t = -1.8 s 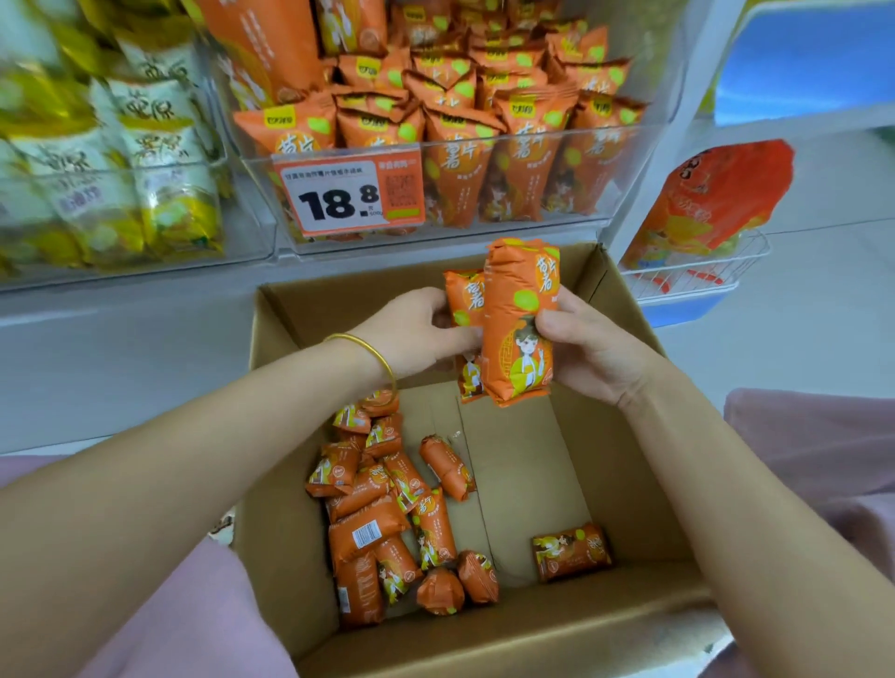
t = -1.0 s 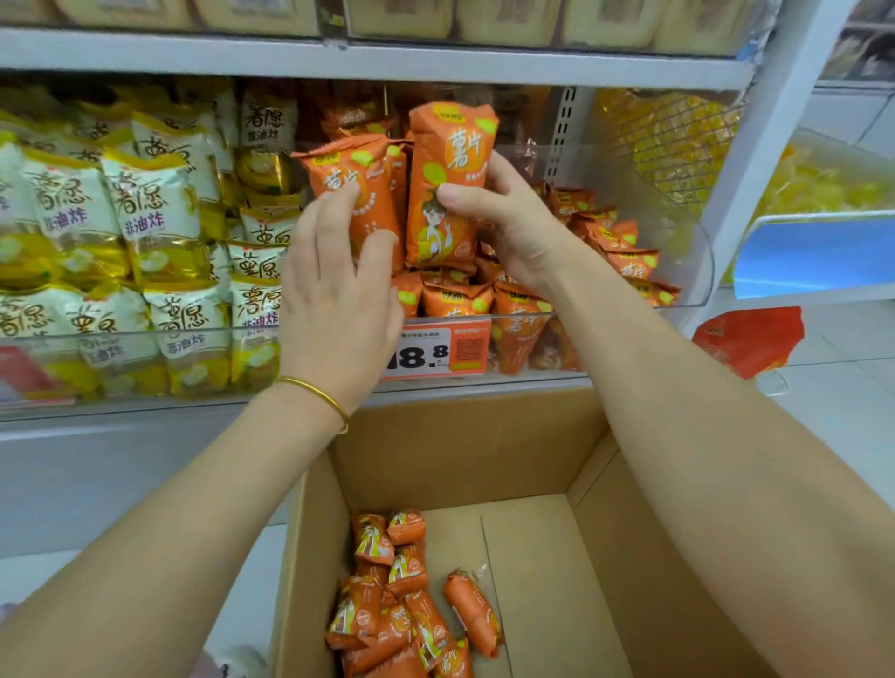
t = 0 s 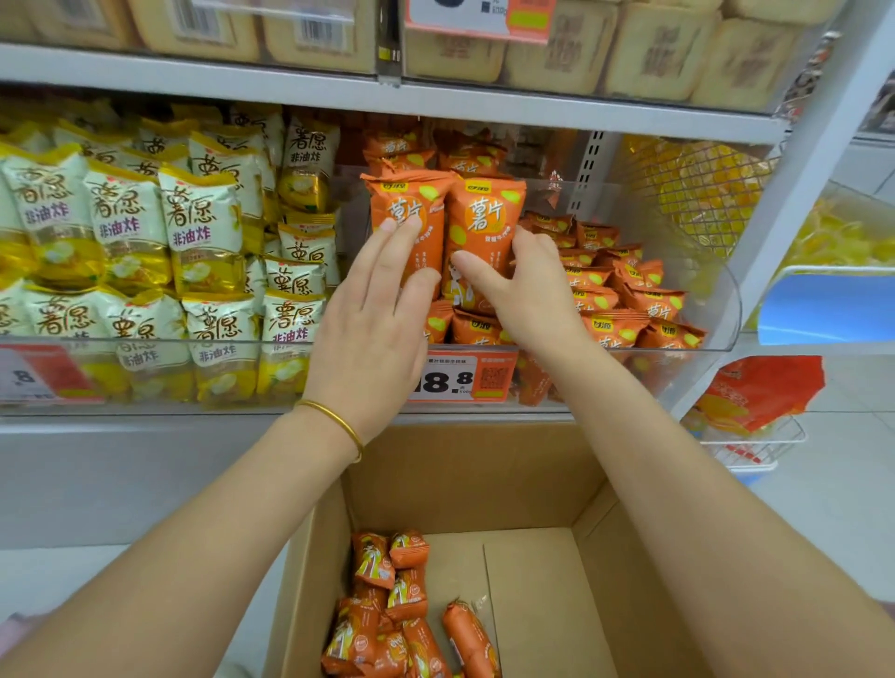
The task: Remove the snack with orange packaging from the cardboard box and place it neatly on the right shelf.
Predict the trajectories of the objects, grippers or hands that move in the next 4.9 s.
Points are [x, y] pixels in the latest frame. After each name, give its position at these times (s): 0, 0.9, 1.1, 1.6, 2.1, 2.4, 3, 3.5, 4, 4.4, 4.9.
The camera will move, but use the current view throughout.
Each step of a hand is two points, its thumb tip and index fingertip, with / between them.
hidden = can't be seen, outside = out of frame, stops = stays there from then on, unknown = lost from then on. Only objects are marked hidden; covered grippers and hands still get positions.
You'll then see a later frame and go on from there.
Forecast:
orange snack packet: [471, 639] [471, 639] [471, 639] [470, 644] [468, 571] [388, 543] [445, 544] [542, 573] [574, 564] [561, 568] [594, 508]
orange snack packet: [408, 549] [408, 549] [408, 549] [408, 549] [408, 549] [412, 555] [419, 568] [470, 566] [473, 491] [500, 496] [522, 491]
left hand: [412, 302]/[423, 273] [398, 315]/[418, 277] [440, 411]/[466, 375] [381, 602]/[381, 597] [362, 577]/[371, 574] [357, 576]/[368, 568] [365, 574]/[375, 569] [479, 525]/[464, 536] [495, 530]/[475, 482] [515, 537]/[496, 492] [545, 509]/[531, 491]
right hand: [454, 245]/[481, 228] [476, 270]/[517, 210] [519, 330]/[538, 275] [470, 643]/[487, 610] [453, 582]/[458, 574] [372, 549]/[380, 546] [437, 551]/[431, 551] [554, 623]/[495, 562] [586, 588]/[543, 502] [583, 587]/[555, 489] [606, 467]/[550, 456]

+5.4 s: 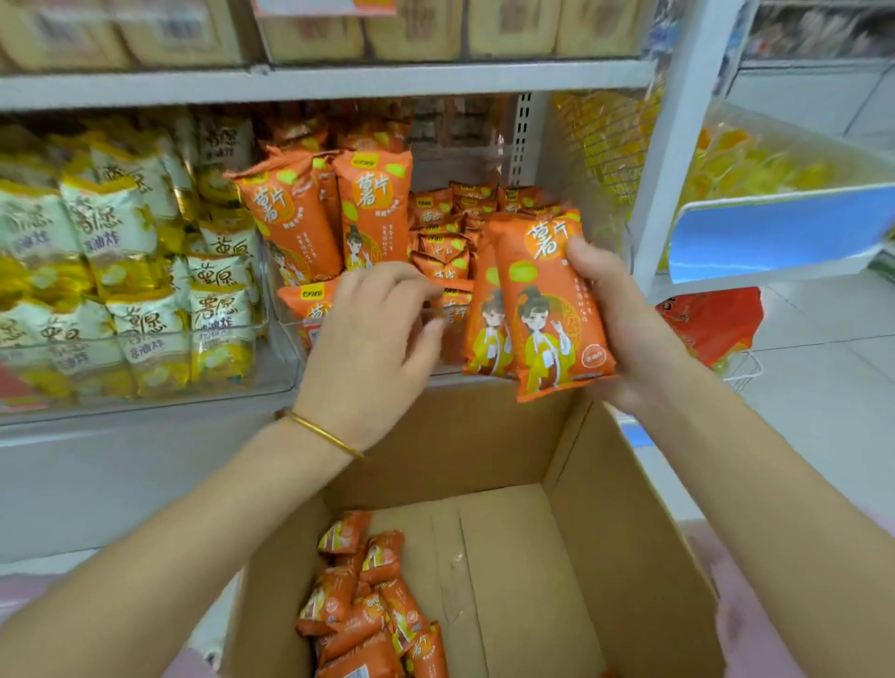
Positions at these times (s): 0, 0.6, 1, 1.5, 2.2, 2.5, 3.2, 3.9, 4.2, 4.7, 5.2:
orange snack packet: [555, 301] [442, 158] [428, 158] [439, 180] [458, 168] [452, 170] [444, 155] [428, 154] [433, 152] [432, 159] [432, 159]
left hand: [437, 316]/[435, 291] [396, 263]/[406, 233] [395, 265]/[409, 234] [394, 268]/[409, 234] [393, 270]/[407, 236] [393, 268]/[407, 237] [392, 270]/[407, 238] [392, 268]/[408, 237] [388, 270]/[404, 235] [386, 285]/[407, 257] [317, 547]/[316, 548]
right hand: [540, 237]/[512, 257] [433, 146]/[445, 122] [411, 141]/[424, 125] [427, 146]/[441, 146] [456, 135]/[468, 134] [437, 144]/[460, 129] [429, 171]/[455, 136] [416, 192]/[430, 163] [418, 190]/[445, 162] [455, 205]/[458, 171] [408, 563]/[418, 546]

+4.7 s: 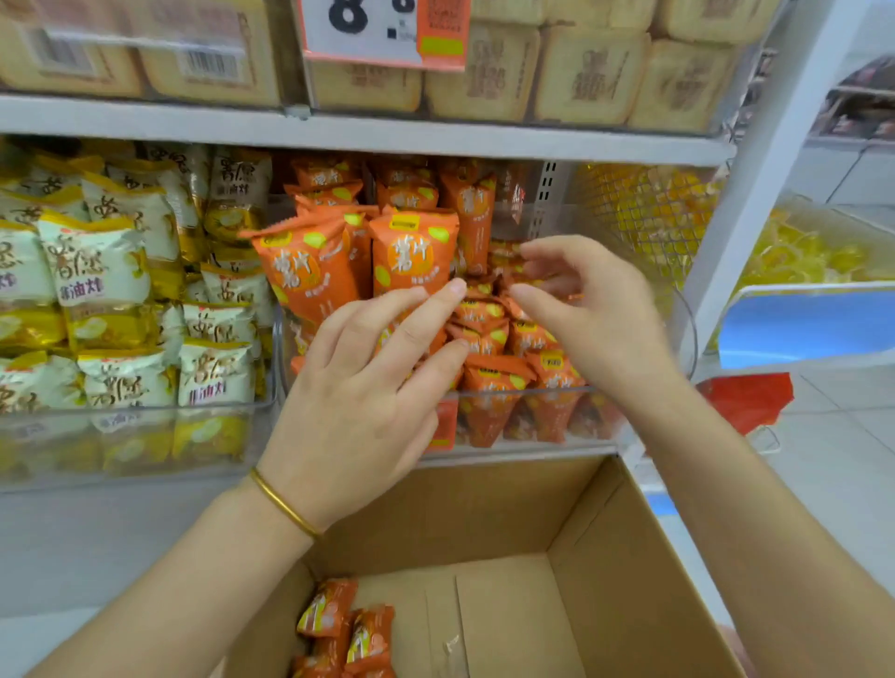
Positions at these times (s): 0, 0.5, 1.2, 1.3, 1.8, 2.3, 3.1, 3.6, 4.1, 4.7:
orange snack packet: [369, 636] [369, 636] [370, 665] [371, 669] [473, 580] [513, 581] [592, 326] [490, 222] [527, 243] [482, 252]
orange snack packet: hidden outside outside outside [442, 676] [454, 607] [520, 346] [488, 250] [468, 190] [468, 190]
left hand: [427, 376]/[452, 342] outside [290, 661]/[296, 655] [294, 662]/[299, 653] [390, 619]/[368, 598] [476, 541]/[465, 534] [520, 333]/[502, 299] [407, 333]/[436, 276] stops
right hand: [509, 283]/[514, 245] [405, 677]/[415, 650] [346, 670]/outside [347, 672]/outside [482, 644]/[432, 625] outside/[486, 587] [606, 374]/[545, 284] [476, 255]/[482, 204] [511, 257]/[513, 238] [461, 270]/[492, 229]

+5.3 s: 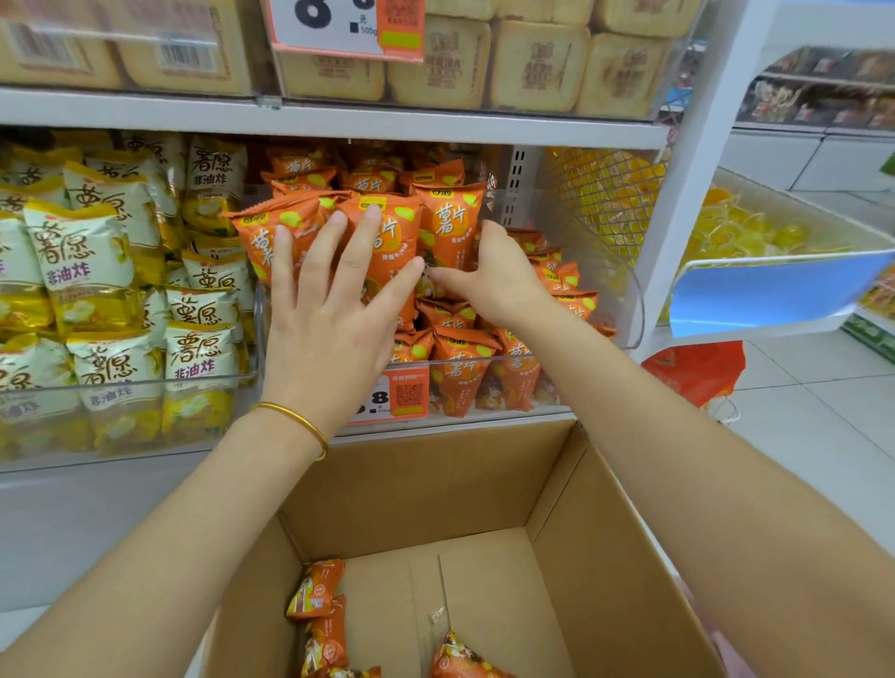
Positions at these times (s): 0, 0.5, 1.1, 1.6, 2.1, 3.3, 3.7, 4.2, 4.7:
orange snack packet: [464, 660] [464, 660] [464, 660] outside outside [477, 521] [483, 488] [488, 477] [496, 458]
orange snack packet: outside outside outside outside outside [418, 592] [412, 496] [431, 489] [456, 415]

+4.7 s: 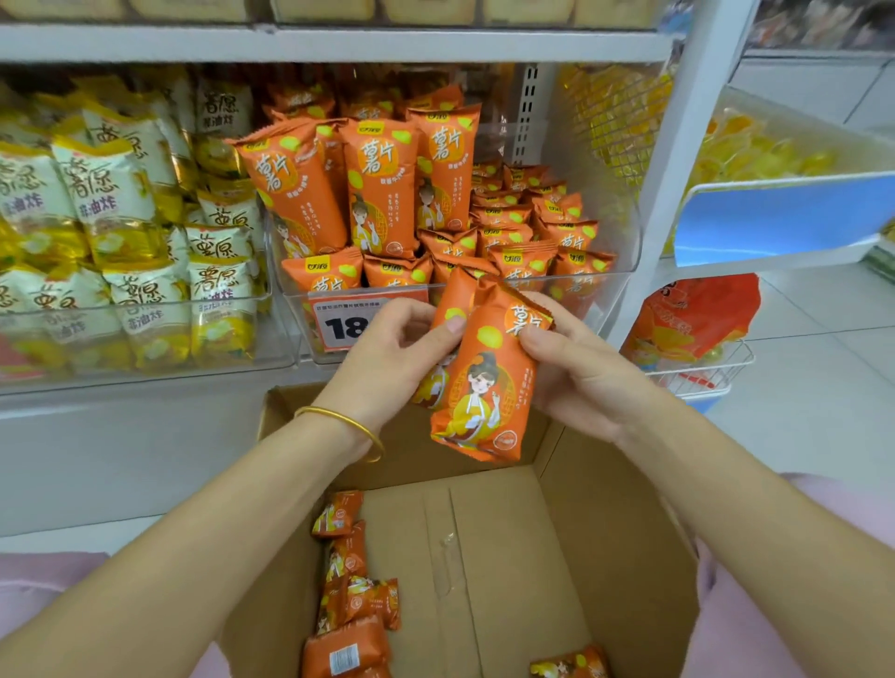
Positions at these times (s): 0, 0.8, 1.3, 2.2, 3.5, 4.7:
orange snack packet: [492, 373] [439, 218] [512, 178] [516, 100] [497, 100] hidden
orange snack packet: [450, 328] [442, 181] [455, 199] stops
left hand: [461, 316]/[457, 319] [391, 263]/[405, 218] [413, 273]/[439, 233] [444, 216]/[476, 188] [444, 225]/[478, 187] [361, 469]/[374, 455]
right hand: [533, 349]/[484, 300] [459, 207]/[452, 166] [543, 155]/[543, 133] [492, 106]/[536, 83] [483, 125]/[511, 103] [453, 414]/[449, 419]

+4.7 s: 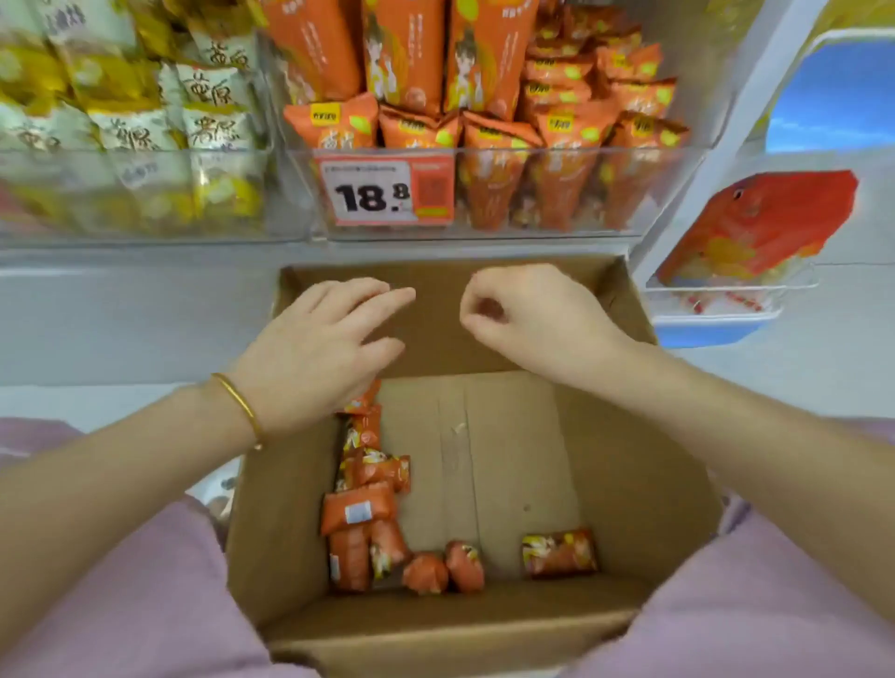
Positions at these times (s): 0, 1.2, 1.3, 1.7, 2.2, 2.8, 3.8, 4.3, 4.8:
orange snack packet: [558, 552] [500, 563] [499, 566] [498, 568] [489, 522] [504, 444] [517, 374] [684, 270] outside
orange snack packet: [466, 566] [460, 571] [459, 571] [460, 573] [457, 509] [451, 397] [451, 378] [574, 208] hidden
left hand: [369, 357]/[384, 345] [400, 461]/[406, 447] [397, 466]/[403, 451] [404, 468]/[414, 451] [418, 455]/[426, 436] [483, 399]/[454, 347] [456, 344]/[463, 351] [547, 198]/[525, 240] [485, 60]/outside
right hand: [468, 308]/[464, 314] [463, 582]/[445, 546] [442, 593]/[446, 549] [453, 597]/[446, 553] [462, 523]/[454, 493] [506, 372]/[491, 378] [512, 385]/[505, 320] [602, 324]/[534, 249] outside

